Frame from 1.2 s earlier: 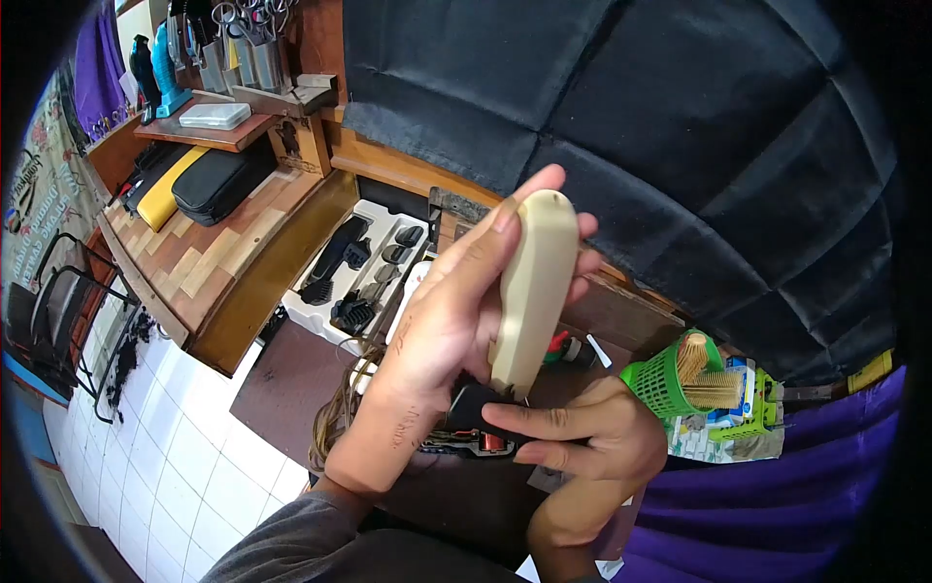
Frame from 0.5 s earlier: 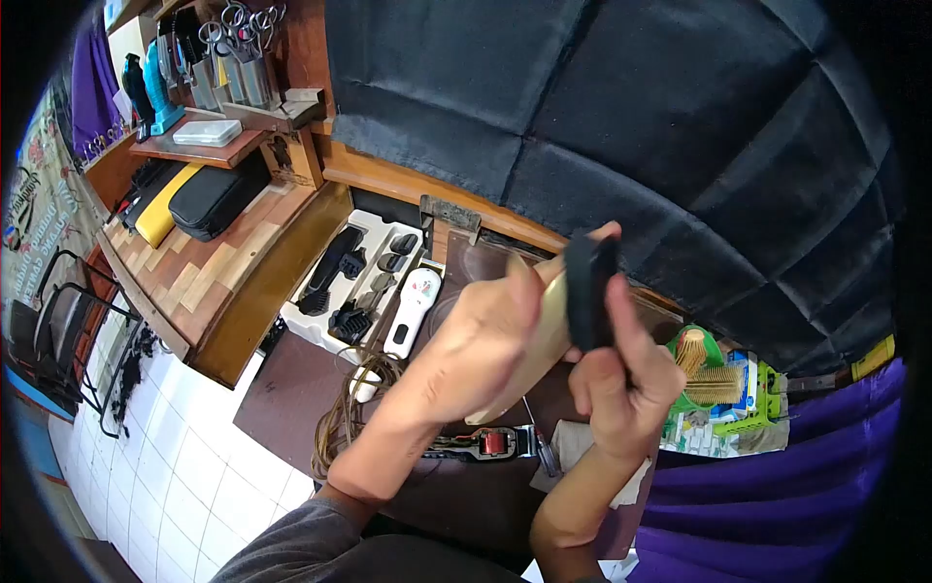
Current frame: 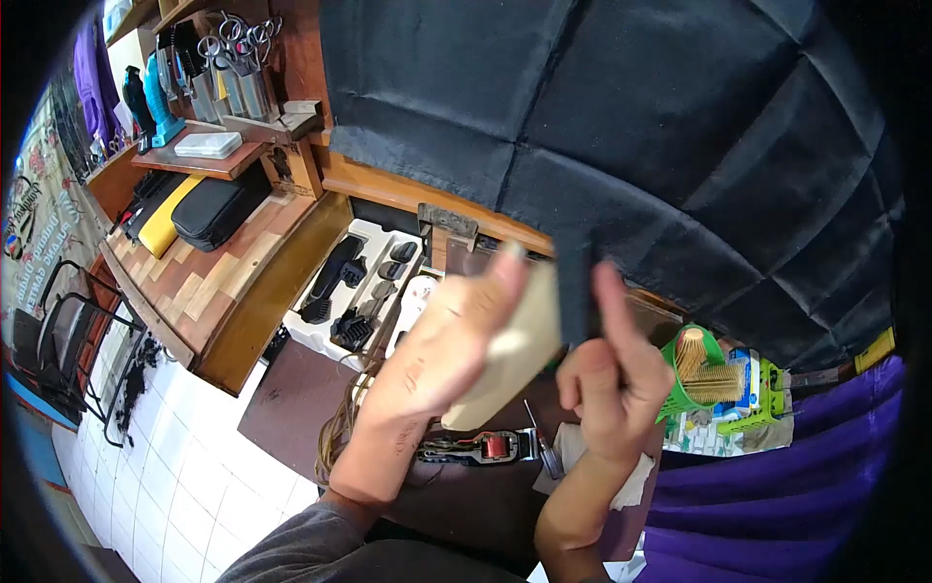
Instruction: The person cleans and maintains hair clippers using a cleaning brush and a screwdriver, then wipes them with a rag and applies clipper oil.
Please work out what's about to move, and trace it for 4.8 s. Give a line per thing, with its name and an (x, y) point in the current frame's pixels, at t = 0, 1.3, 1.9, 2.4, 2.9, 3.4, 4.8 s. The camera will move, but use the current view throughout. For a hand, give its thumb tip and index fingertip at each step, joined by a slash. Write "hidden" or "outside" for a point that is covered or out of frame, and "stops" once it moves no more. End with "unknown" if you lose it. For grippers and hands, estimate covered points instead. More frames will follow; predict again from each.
cream clipper housing cover: (517, 347) (469, 307) (509, 349) (494, 342) (503, 362) (515, 361) (461, 307)
black cleaning brush: (578, 291) (442, 431) (565, 303) (548, 310) (558, 313) (593, 287) (526, 316)
left hand: (507, 240)/(539, 286) (393, 199)/(494, 179) (497, 231)/(557, 245) (471, 220)/(545, 232) (506, 239)/(564, 266) (514, 250)/(557, 320) (388, 200)/(481, 179)
right hand: (542, 367)/(548, 298) (499, 461)/(465, 422) (558, 366)/(554, 317) (555, 364)/(560, 307) (560, 375)/(557, 321) (593, 347)/(591, 285) (544, 364)/(552, 271)

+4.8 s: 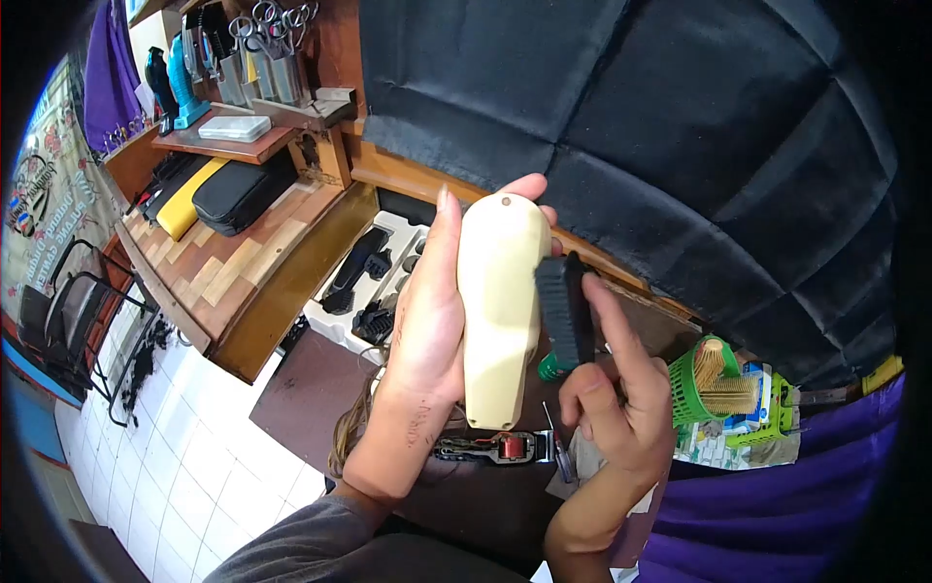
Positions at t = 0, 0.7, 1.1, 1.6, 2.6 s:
cream clipper housing cover: (501, 306) (434, 279) (481, 303) (479, 291) (559, 345)
black cleaning brush: (566, 318) (512, 413) (522, 387) (500, 424) (624, 286)
left hand: (433, 193)/(526, 178) (353, 198)/(425, 153) (407, 206)/(480, 171) (399, 179)/(478, 196) (533, 236)/(599, 213)
right hand: (583, 367)/(593, 275) (534, 454)/(509, 385) (551, 431)/(526, 365) (543, 441)/(533, 374) (610, 341)/(631, 288)

